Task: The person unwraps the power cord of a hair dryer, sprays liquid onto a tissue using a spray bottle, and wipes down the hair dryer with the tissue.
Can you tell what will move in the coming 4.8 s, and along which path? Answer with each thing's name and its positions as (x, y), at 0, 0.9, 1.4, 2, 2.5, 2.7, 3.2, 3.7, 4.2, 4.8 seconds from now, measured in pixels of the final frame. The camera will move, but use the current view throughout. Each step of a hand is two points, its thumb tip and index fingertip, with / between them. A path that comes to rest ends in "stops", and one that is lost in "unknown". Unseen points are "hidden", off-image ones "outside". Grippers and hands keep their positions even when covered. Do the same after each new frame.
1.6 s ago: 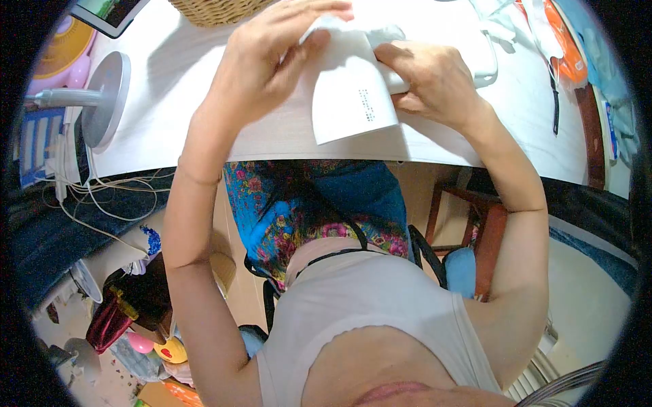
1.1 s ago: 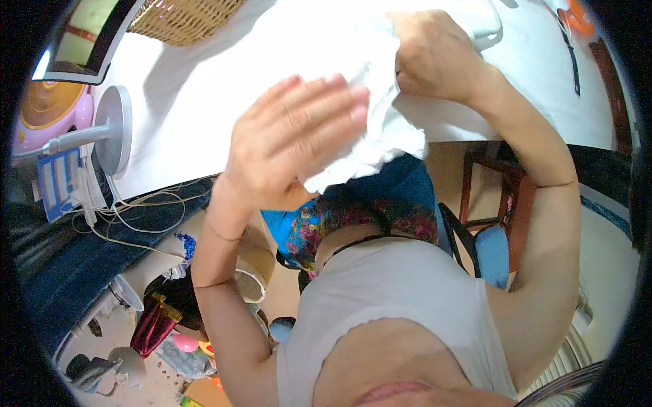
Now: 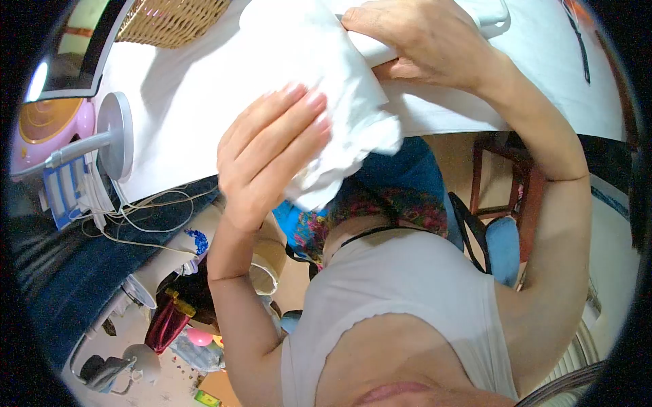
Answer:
white hair dryer: (341, 43) (330, 58) (333, 28) (344, 45) (338, 69) (332, 71) (312, 34) (326, 75) (335, 75) (316, 56)
white tissue: (341, 127) (302, 145) (387, 124) (347, 129) (287, 159) (283, 154) (401, 110) (286, 134) (318, 151) (238, 40)
left hand: (322, 136)/(325, 118) (298, 154)/(295, 128) (362, 130)/(374, 101) (323, 146)/(326, 115) (301, 164)/(298, 136) (296, 165)/(295, 136) (370, 141)/(389, 108) (276, 147)/(282, 128) (323, 158)/(306, 130) (267, 97)/(257, 47)
right hand: (378, 60)/(363, 25) (386, 64)/(360, 31) (386, 52)/(382, 34) (385, 58)/(364, 29) (394, 64)/(366, 33) (388, 63)/(359, 32) (390, 58)/(370, 25) (386, 70)/(361, 31) (372, 67)/(353, 32) (373, 60)/(354, 18)

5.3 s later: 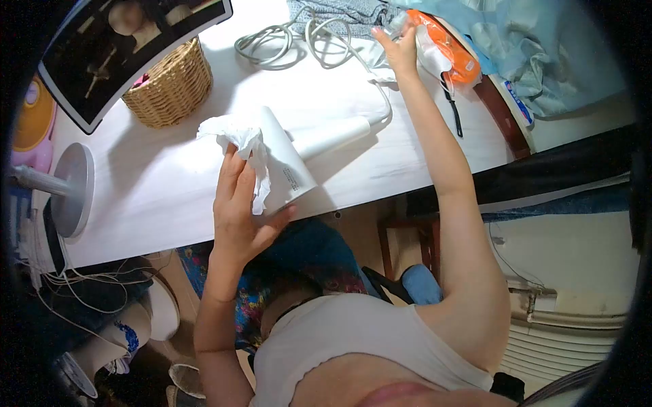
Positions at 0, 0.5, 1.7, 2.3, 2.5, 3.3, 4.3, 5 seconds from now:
white hair dryer: (289, 156) (293, 155) (277, 208) (277, 208) (277, 208) (306, 156) (307, 166) (309, 164)
white tissue: (242, 148) (245, 149) (229, 167) (187, 149) (274, 169) (292, 184) (292, 122) (308, 167)
clear spray bottle: (395, 25) (443, 125) (289, 155) (377, 32) (364, 36) hidden hidden hidden
left hand: (292, 203)/(259, 155) (286, 200)/(261, 162) (182, 172)/(207, 132) (201, 202)/(197, 166) (275, 203)/(268, 170) (289, 214)/(286, 191) (301, 127)/(281, 110) (318, 204)/(307, 154)
right hand: (377, 30)/(407, 18) (486, 93)/(407, 34) (277, 164)/(244, 129) (377, 15)/outside (365, 13)/(386, 2) (306, 153)/(297, 135) (332, 160)/(332, 139) (328, 161)/(334, 145)

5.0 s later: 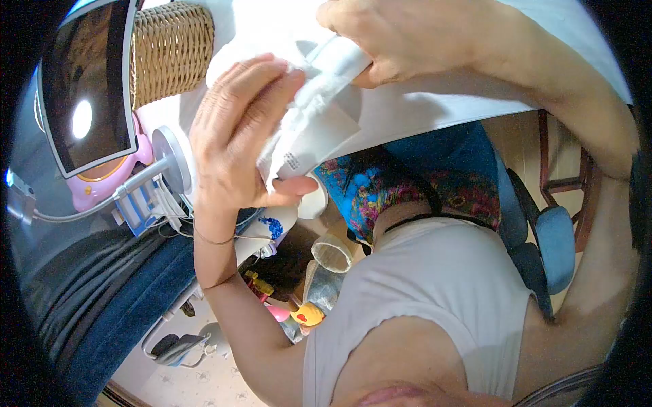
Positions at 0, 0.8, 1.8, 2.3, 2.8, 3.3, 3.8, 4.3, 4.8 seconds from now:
white hair dryer: (316, 92) (287, 74) (277, 63) (273, 70) (263, 85) (263, 103) (269, 84) (222, 114) (177, 184)
white tissue: (301, 107) (315, 141) (286, 112) (284, 124) (302, 147) (295, 232) (303, 146) (284, 156) (281, 152)
left hand: (328, 170)/(302, 79) (306, 159)/(322, 134) (284, 142)/(279, 89) (291, 147)/(280, 86) (306, 163)/(313, 145) (319, 222)/(317, 217) (307, 150)/(303, 125) (299, 148)/(281, 143) (295, 140)/(264, 141)
right hand: (371, 61)/(380, 28) (365, 59)/(363, 29) (363, 36)/(359, 24) (358, 40)/(360, 30) (357, 48)/(357, 32) (362, 56)/(351, 37) (370, 55)/(363, 36) outside (160, 62)/(186, 35)

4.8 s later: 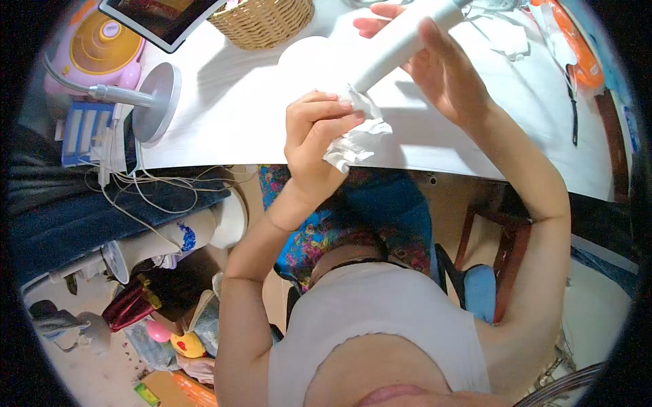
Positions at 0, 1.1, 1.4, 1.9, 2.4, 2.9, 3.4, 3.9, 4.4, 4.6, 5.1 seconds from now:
white hair dryer: (341, 81) (358, 76) (366, 75) (365, 78) (363, 83) (371, 80) (380, 71) (380, 71) (376, 73) (383, 68) (385, 78)
white tissue: (359, 132) (377, 94) (367, 101) (373, 97) (365, 86) (365, 93) (351, 47) (376, 56) (362, 58) (359, 71) (369, 67)
left hand: (367, 132)/(364, 116) (390, 125)/(370, 74) (356, 132)/(362, 99) (392, 145)/(371, 68) (376, 141)/(364, 80) (370, 150)/(364, 95) (386, 135)/(368, 75) (399, 107)/(380, 50) (374, 124)/(365, 62) (369, 150)/(362, 88) (398, 119)/(369, 53)
right hand: (418, 28)/(380, 18) (356, 54)/(376, 40) outside/(382, 12) (382, 10)/(378, 15) (385, 5)/(379, 13) (388, 0)/(380, 13) (375, 30)/(383, 19) outside outside/(381, 0) outside/(375, 7) outside/(368, 8)

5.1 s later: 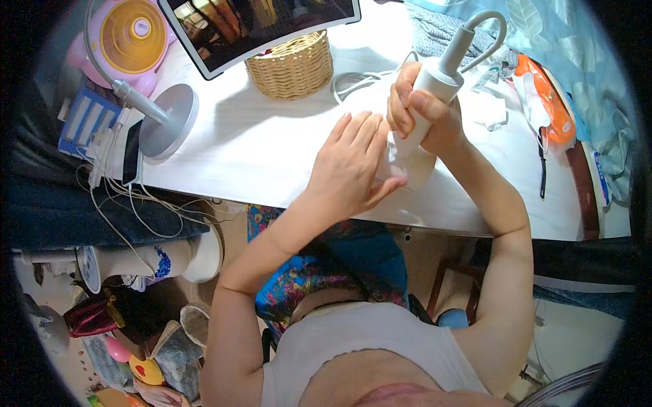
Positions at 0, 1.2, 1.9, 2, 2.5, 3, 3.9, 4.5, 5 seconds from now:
white hair dryer: (404, 153) (407, 156) (411, 158) (410, 159) (405, 155) (404, 166) (391, 154) stops
white tissue: (383, 137) (367, 162) (368, 151) (364, 155) (384, 142) (365, 161) (368, 149) (367, 136) (377, 130)
left hand: (399, 181)/(386, 126) (362, 205)/(373, 175) (376, 211)/(375, 170) (381, 224)/(375, 179) (407, 176)/(386, 137) (383, 241)/(371, 183) (375, 208)/(377, 165) (368, 184)/(371, 153) (398, 182)/(383, 126)
right hand: (409, 94)/(401, 98) (413, 95)/(402, 98) (403, 99)/(398, 106) (409, 98)/(399, 105) (407, 95)/(400, 97) (415, 101)/(406, 104) (453, 114)/(381, 92) (411, 75)/(409, 74) (404, 81)/(407, 78)

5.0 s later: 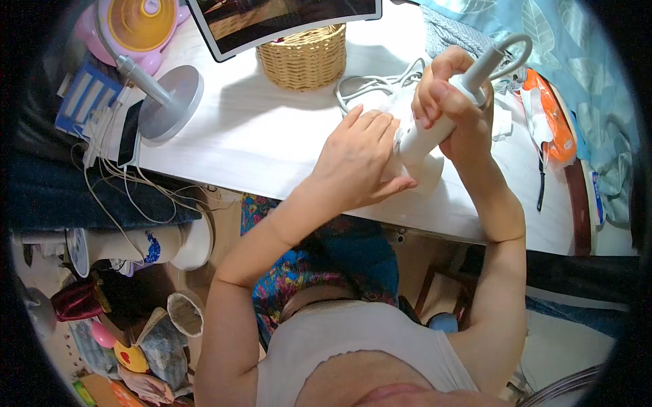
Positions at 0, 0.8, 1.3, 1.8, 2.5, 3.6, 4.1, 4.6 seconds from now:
white tissue: (390, 130) (377, 131) (389, 131) (385, 133) (389, 138) (387, 148) (386, 145) (396, 126)
left hand: (406, 184)/(397, 127) (394, 218)/(389, 153) (403, 194)/(393, 137) (394, 208)/(388, 149) (384, 177)/(386, 151) (386, 194)/(391, 153) (379, 191)/(394, 172) (390, 187)/(397, 140)
right hand: (431, 85)/(433, 82) (434, 84)/(435, 82) (425, 108)/(427, 98) (416, 116)/(423, 104) (437, 80)/(436, 79) (437, 94)/(432, 91) stops

